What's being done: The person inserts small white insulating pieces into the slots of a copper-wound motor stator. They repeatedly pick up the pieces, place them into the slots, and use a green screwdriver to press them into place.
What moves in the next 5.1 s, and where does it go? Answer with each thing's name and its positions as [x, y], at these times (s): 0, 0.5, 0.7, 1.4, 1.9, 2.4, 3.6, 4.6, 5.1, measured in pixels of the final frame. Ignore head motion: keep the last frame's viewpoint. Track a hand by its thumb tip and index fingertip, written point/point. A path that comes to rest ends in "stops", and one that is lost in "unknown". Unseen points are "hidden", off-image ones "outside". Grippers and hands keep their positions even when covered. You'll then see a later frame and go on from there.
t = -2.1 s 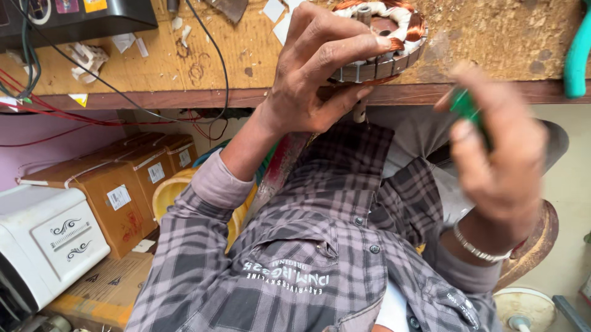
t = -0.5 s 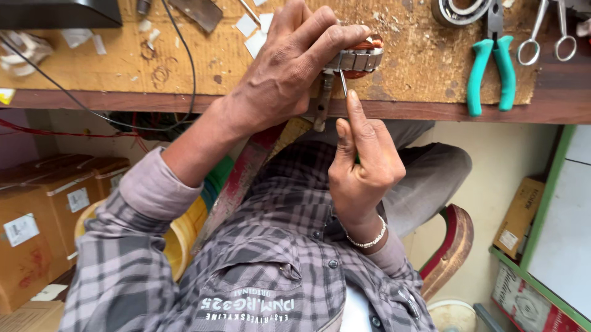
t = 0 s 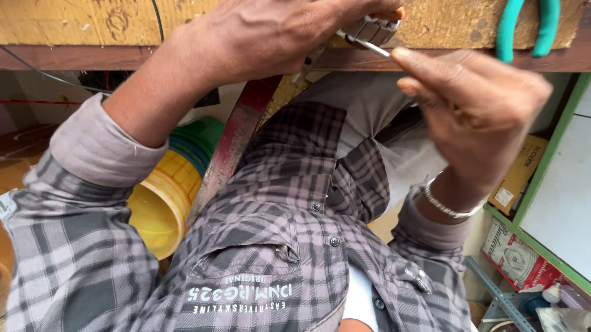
copper-wound motor stator: outside outside [368, 9] outside outside outside outside outside outside
green-handled screwdriver: [386, 53] [461, 61] [435, 67] [403, 56] [403, 47] [412, 62] [394, 44] [414, 55] [398, 23]
right hand: [394, 76]/[405, 49] [476, 78]/[463, 33] [452, 84]/[433, 53] [429, 60]/[403, 37] [411, 46]/[412, 22] [423, 53]/[444, 1] [402, 43]/[420, 4] [434, 59]/[491, 1] unknown

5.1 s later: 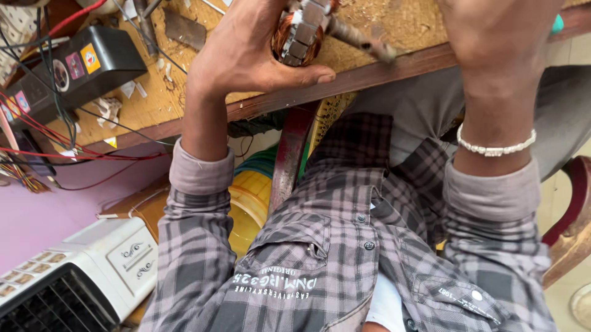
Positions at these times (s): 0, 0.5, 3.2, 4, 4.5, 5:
copper-wound motor stator: [319, 18] [302, 29] [267, 1] stops
green-handled screwdriver: [353, 41] [335, 20] stops
small white insulating piece: hidden hidden hidden [298, 126] [317, 137] [316, 120]

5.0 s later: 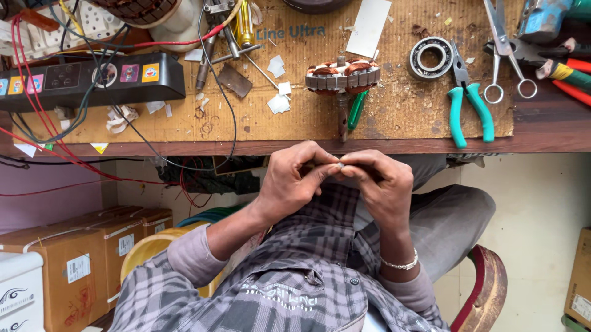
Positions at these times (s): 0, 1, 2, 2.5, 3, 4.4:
small white insulating piece: [340, 165] [351, 151] [334, 156] [329, 151] [333, 164] [353, 91]
left hand: [334, 169]/[333, 165] [340, 159]/[352, 150] [332, 159]/[326, 156] [327, 154]/[326, 144] [333, 169]/[333, 158] [349, 79]/[347, 39]
right hand: [342, 166]/[347, 159] [360, 156]/[364, 155] [337, 153]/[343, 149] [332, 154]/[339, 148] [343, 163]/[346, 160] [355, 91]/[362, 90]

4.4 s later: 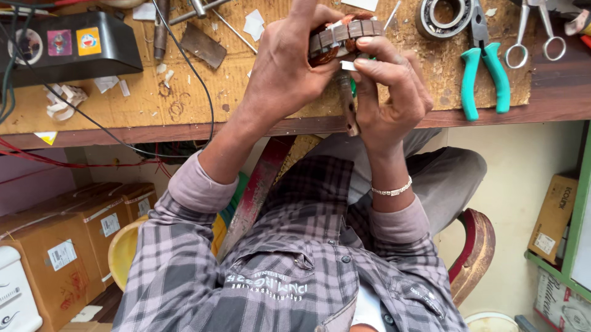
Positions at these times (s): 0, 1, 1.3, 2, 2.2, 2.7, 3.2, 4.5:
copper-wound motor stator: [344, 39] [346, 39] [348, 37] [343, 40] [343, 39] [342, 39] [349, 36] [340, 77]
small white insulating piece: [348, 65] [367, 46] [369, 41] [361, 47] [362, 46] [361, 46] [362, 42] [347, 91]
left hand: [342, 49]/outside [351, 54]/[349, 18] [345, 55]/[350, 16] [351, 50]/[357, 14] [346, 50]/[353, 16] [349, 45]/[352, 13] [349, 44]/[355, 13] [347, 92]/[362, 48]
right hand: [350, 65]/[360, 64] [370, 45]/[380, 43] [380, 37]/[383, 34] [382, 50]/[362, 48] [384, 57]/[364, 50] [377, 53]/[358, 45] [369, 61]/[354, 38] [341, 93]/[376, 53]

